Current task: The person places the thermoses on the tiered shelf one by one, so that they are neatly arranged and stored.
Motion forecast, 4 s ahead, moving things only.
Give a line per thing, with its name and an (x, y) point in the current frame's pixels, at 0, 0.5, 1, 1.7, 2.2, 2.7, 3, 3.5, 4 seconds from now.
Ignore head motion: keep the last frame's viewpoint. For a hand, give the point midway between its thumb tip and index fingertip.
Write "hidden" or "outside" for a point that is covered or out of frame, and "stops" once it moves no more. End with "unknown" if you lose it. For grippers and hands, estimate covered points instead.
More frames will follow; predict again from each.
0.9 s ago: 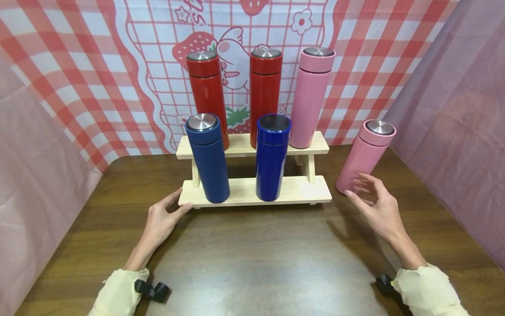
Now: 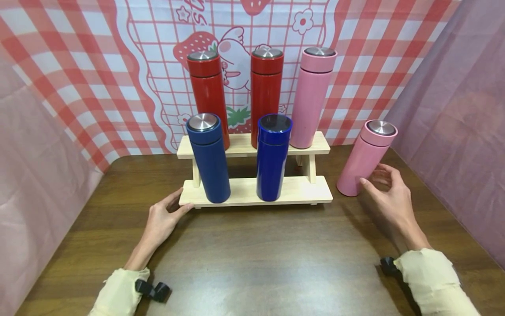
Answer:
pink thermos with silver lid: (366, 158) (366, 158) (366, 157) (367, 160) (369, 164) (373, 166) (377, 165) (379, 161) (370, 158)

